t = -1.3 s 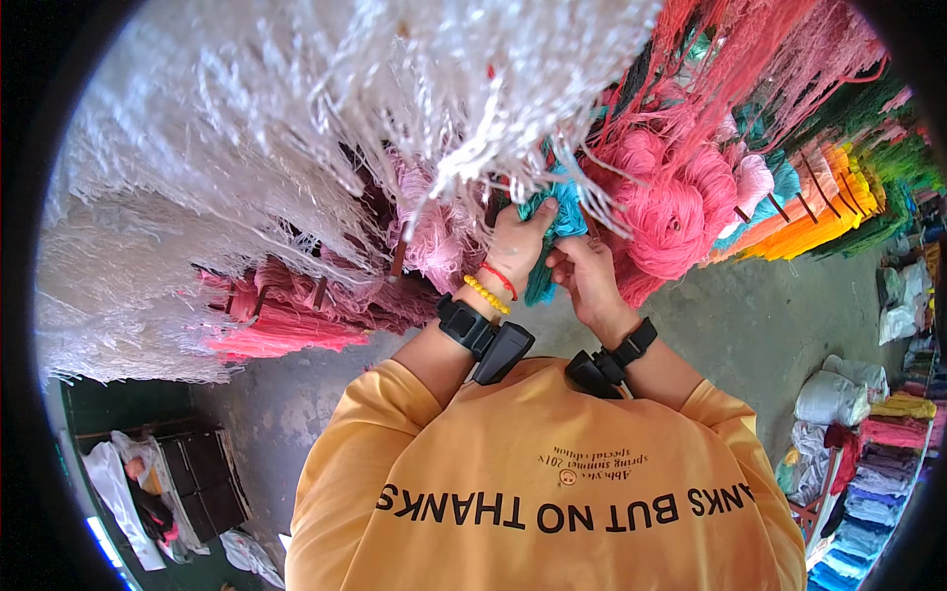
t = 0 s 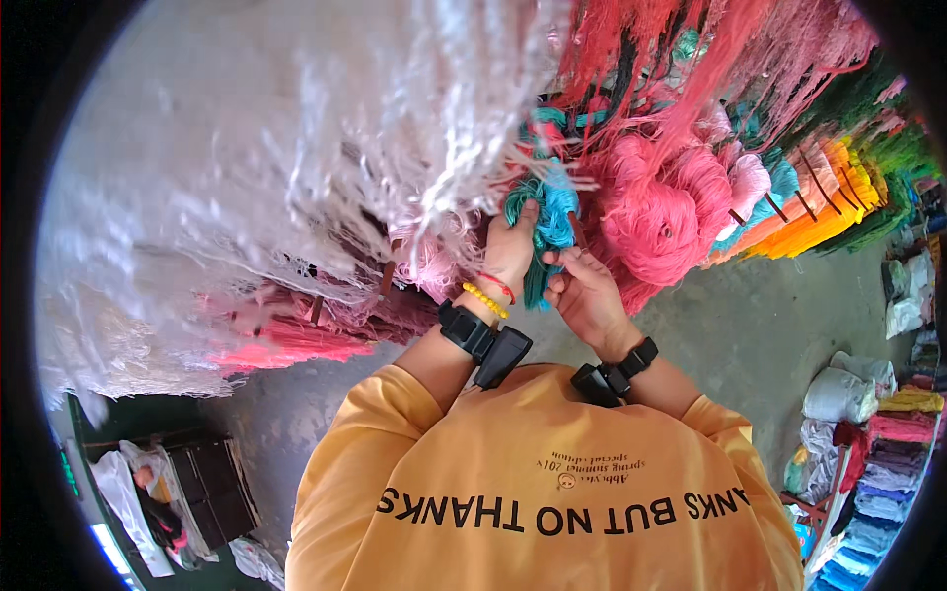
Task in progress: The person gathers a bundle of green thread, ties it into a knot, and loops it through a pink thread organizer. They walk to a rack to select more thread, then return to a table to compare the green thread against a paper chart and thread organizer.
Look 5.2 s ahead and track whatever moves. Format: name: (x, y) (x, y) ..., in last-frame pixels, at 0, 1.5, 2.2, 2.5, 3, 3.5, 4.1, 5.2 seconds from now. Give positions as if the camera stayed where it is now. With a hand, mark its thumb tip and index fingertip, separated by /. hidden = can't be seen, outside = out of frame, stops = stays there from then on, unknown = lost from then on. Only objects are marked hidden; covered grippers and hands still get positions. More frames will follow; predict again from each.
green thread strand: hidden hidden (615, 129) (613, 190) (608, 196) (628, 203) hidden (764, 108)
left hand: (531, 200)/(541, 214) (544, 228)/(547, 197) (509, 44)/(490, 22) (434, 76)/(433, 60) (458, 73)/(438, 48) (464, 75)/(478, 43) (518, 70)/(519, 61) (552, 58)/(539, 44)
right hand: (568, 254)/(562, 254) (752, 374)/(752, 377) (593, 92)/(588, 96) (541, 47)/(544, 50) (518, 46)/(525, 48) (541, 53)/(548, 56) (589, 50)/(599, 52) (771, 88)/(765, 91)

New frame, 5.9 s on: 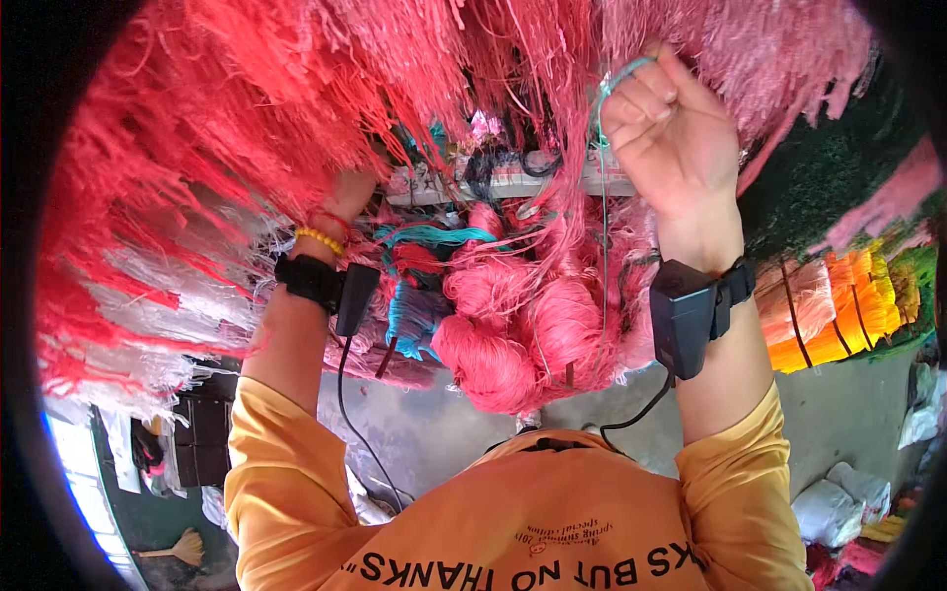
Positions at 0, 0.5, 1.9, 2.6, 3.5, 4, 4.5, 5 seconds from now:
green thread strand: (602, 100) (587, 94) (573, 121) (529, 148) (515, 266) outside outside outside
left hand: (346, 180)/(348, 174) (404, 133)/(409, 132) (352, 155)/(355, 153) (358, 212)/(360, 205) (299, 325)/(307, 315) outside outside outside
right hand: (669, 55)/(661, 54) (659, 44)/(669, 64) (590, 102)/(594, 115) (567, 125)/(562, 142) (476, 229)/(480, 236) (555, 406)/(533, 381) (489, 538)/(474, 531) (275, 570)/(278, 571)

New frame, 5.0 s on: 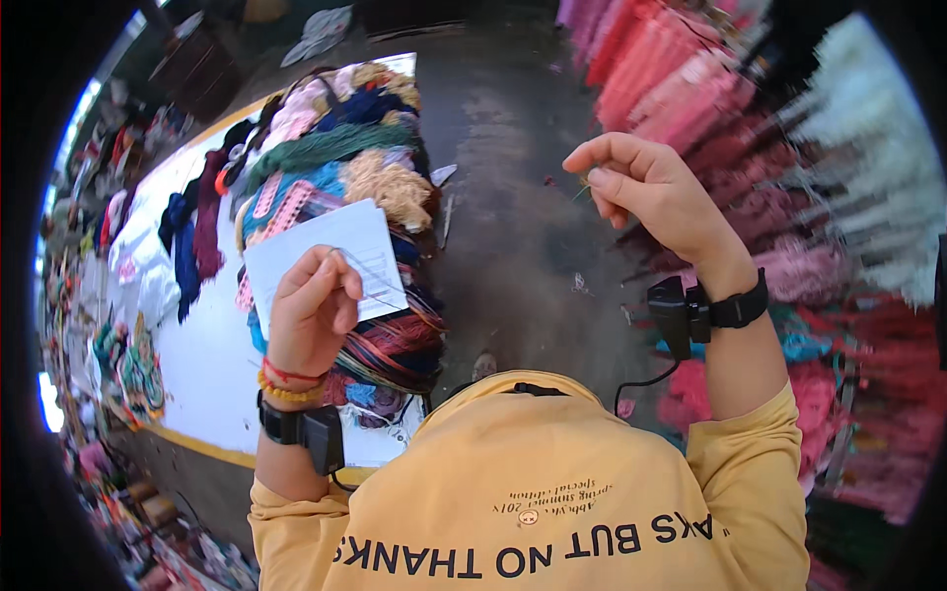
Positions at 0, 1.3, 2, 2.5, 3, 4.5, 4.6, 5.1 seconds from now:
green thread strand: (377, 278) (379, 332) (262, 299) (264, 293) (261, 294) (270, 286) (271, 287) (236, 320)
long pink thread organizer: (289, 210) (289, 210) (282, 246) (288, 241) (281, 246) (278, 249) stops
left hand: (327, 260)/(340, 263) (351, 516)/(354, 508) (255, 314)/(258, 308) (262, 302)/(264, 293) (254, 309)/(256, 301) (263, 299)/(269, 290) (265, 298)/(271, 291) (236, 334)/(237, 327)
right hand: (594, 179)/(573, 176) (363, 133)/(371, 140) (258, 288)/(261, 291) (263, 296)/(266, 287) stops

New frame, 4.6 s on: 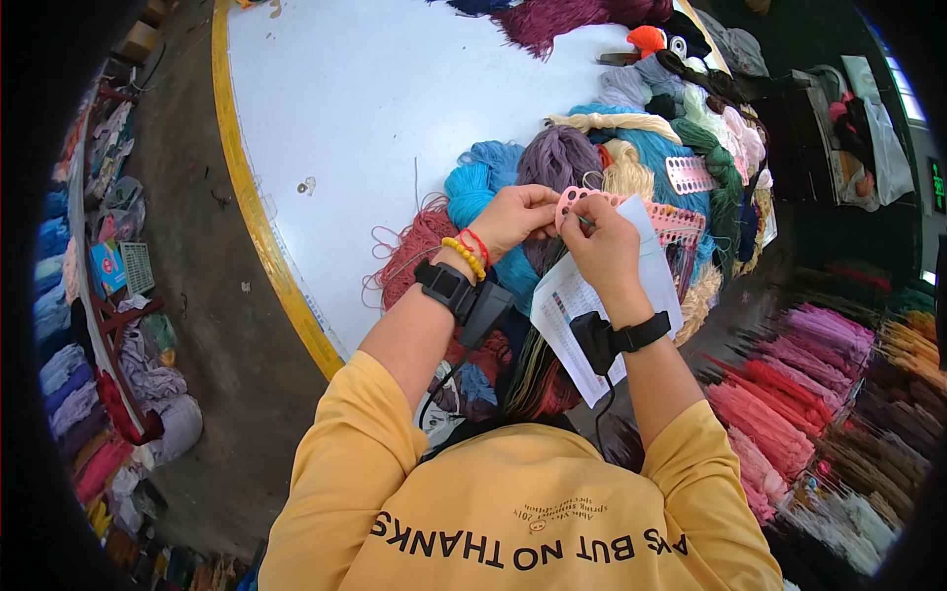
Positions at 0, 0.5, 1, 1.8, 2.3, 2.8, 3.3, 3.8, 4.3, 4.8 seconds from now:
green thread strand: (583, 222) (546, 207) (516, 199) (344, 266) (453, 288) (419, 258) (527, 217) (505, 232) (522, 234) (522, 231)
left hand: (560, 209)/(567, 208) (518, 208)/(532, 209) (466, 189)/(486, 194) (228, 283)/(267, 264) (427, 287)/(479, 245) (477, 270)/(485, 284) (498, 198)/(503, 205) (503, 246)/(518, 233) (525, 257)/(532, 242) (527, 261)/(530, 236)
right hand: (569, 219)/(576, 215) (577, 220)/(582, 215) (562, 228)/(574, 205) (554, 226)/(556, 210) (498, 303)/(497, 287) (642, 268)/(636, 285) (603, 217)/(597, 233) (531, 157)/(531, 176) (557, 140)/(553, 147) (544, 141)/(535, 150)

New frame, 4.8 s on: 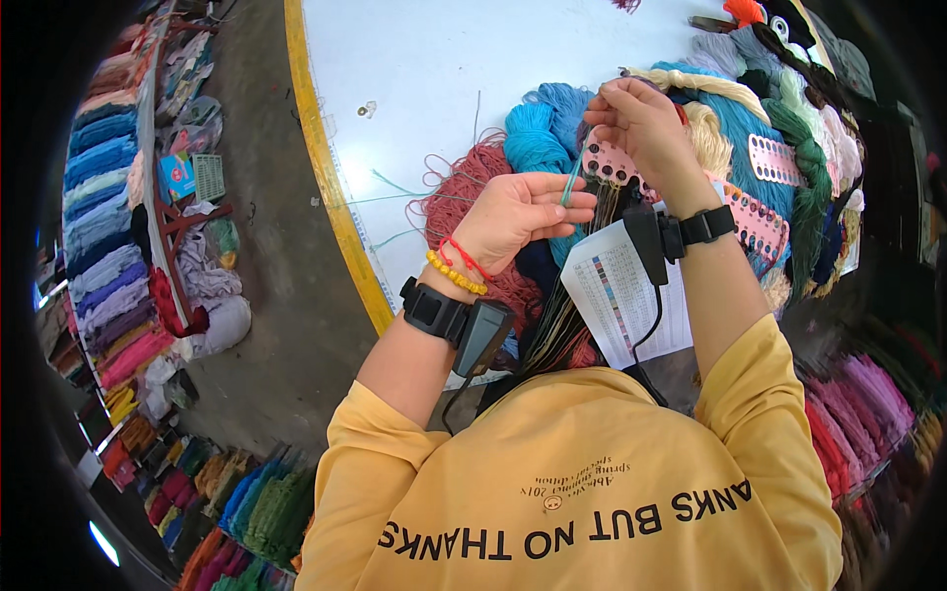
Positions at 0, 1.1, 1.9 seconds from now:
green thread strand: (573, 177) (690, 88) (694, 164)
left hand: (569, 209)/(582, 185) (510, 168)/(528, 184) (477, 199)/(483, 198)
right hand: (611, 86)/(602, 95) (838, 65)/(818, 95) unknown

